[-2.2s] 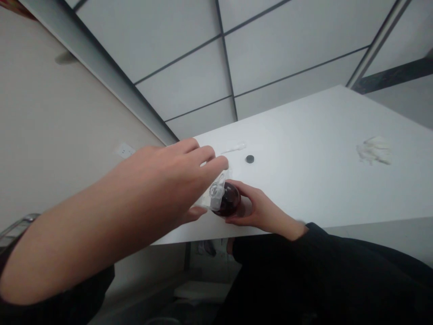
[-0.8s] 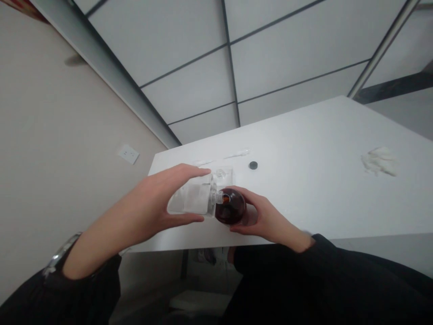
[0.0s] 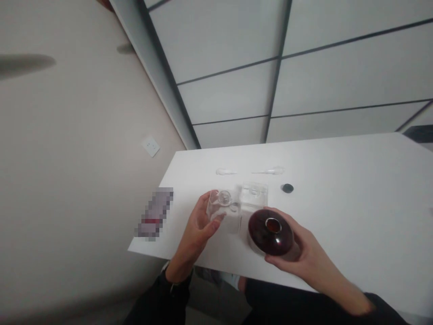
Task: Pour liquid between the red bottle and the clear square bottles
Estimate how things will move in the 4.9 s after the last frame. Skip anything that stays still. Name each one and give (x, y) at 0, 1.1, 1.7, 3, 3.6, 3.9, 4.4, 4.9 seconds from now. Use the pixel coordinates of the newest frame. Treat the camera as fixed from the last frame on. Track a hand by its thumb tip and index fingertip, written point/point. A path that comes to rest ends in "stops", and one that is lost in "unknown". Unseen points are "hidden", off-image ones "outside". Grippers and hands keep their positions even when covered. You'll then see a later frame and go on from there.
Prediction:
smaller clear square glass bottle: (224, 210) (230, 208) (243, 209) (263, 209) (268, 209) (272, 210) (276, 210) (283, 210)
left hand: (221, 219)/(216, 193) (228, 231)/(221, 181) (236, 228)/(241, 169) (254, 231)/(282, 172) (261, 232)/(295, 176) (269, 233)/(301, 176) (270, 232)/(312, 177) (275, 231)/(329, 183)
right hand: (263, 253)/(261, 211) (259, 253)/(260, 204) (260, 253)/(260, 202) stops

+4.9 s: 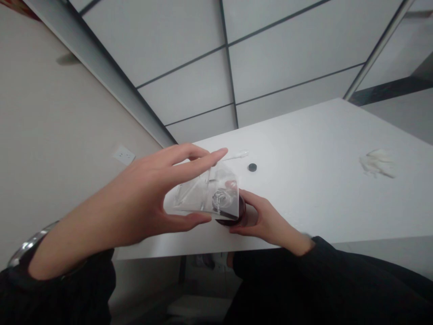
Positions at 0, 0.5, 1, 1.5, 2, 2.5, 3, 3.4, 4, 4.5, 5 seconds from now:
smaller clear square glass bottle: (206, 189) (210, 188) (212, 189) (213, 189) (201, 189) (205, 187) (211, 187) (214, 187) (219, 189) (201, 189) (186, 188)
left hand: (207, 208)/(235, 159) (213, 208)/(241, 159) (214, 207)/(246, 157) (218, 207)/(248, 158) (200, 210)/(203, 161) (201, 211)/(208, 160) (214, 213)/(232, 157) (218, 213)/(247, 158) (224, 211)/(256, 160) (198, 206)/(202, 165) (184, 201)/(179, 176)

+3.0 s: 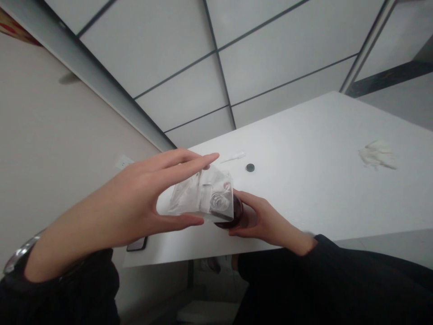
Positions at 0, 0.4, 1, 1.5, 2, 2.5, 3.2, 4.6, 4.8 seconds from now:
dark red round bottle: (231, 211) (230, 212) (231, 213) (230, 210) (231, 211) (225, 210) (221, 212) (210, 207) (210, 206)
smaller clear square glass bottle: (202, 192) (205, 192) (210, 194) (196, 194) (184, 193) (191, 191) (194, 188) stops
larger clear square glass bottle: (223, 182) (223, 182) (223, 182) (223, 182) (223, 182) (223, 182) (223, 182) (233, 184) (237, 180)
left hand: (205, 218)/(221, 162) (210, 217)/(234, 162) (215, 216)/(243, 164) (193, 211)/(196, 171) (184, 206)/(177, 182) (195, 199)/(189, 179) (195, 238)/(186, 211) (215, 221)/(197, 196) (216, 221)/(196, 196)
right hand: (228, 234)/(221, 188) (227, 233)/(221, 188) (228, 233)/(221, 189) (228, 233)/(222, 191) (231, 234)/(225, 193) (227, 231)/(225, 196) (278, 184)/(310, 209) (230, 192)/(232, 170) (232, 191)/(235, 161)

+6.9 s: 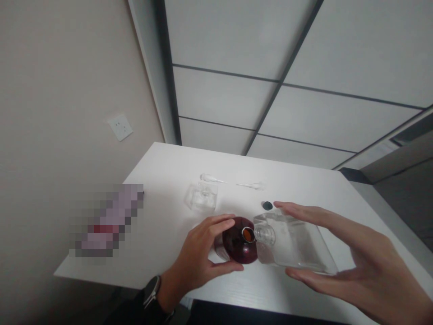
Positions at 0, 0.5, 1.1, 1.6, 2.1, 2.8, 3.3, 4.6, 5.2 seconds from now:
right hand: (283, 262)/(282, 215) (285, 264)/(281, 213) (288, 268)/(284, 212) (290, 268)/(283, 209) (292, 272)/(283, 214) (294, 269)/(285, 212) (297, 265)/(284, 211) stops

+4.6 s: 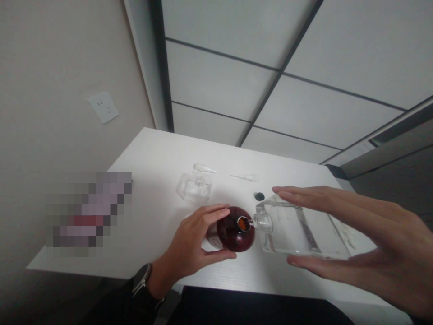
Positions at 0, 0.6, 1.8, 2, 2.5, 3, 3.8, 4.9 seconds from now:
right hand: (290, 249)/(279, 197) (292, 249)/(277, 197) (290, 246)/(274, 195) (294, 244)/(278, 195) (298, 243)/(279, 196) (299, 245)/(280, 195) (297, 240)/(274, 195) (292, 243)/(267, 194)

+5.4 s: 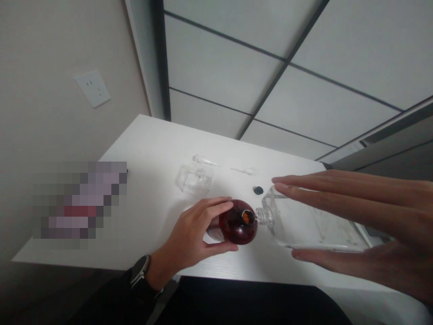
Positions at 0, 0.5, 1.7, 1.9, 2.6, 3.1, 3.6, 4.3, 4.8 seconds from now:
larger clear square glass bottle: (313, 220) (308, 219) (305, 218) (304, 217) (305, 219) (299, 218) (293, 217) (291, 218) (285, 221)
right hand: (298, 239)/(276, 189) (295, 236)/(272, 189) (296, 237)/(267, 187) (297, 239)/(266, 186) (295, 236)/(265, 192) (289, 233)/(257, 191) (286, 231)/(251, 194) (273, 228)/(247, 196) (263, 234)/(249, 200)

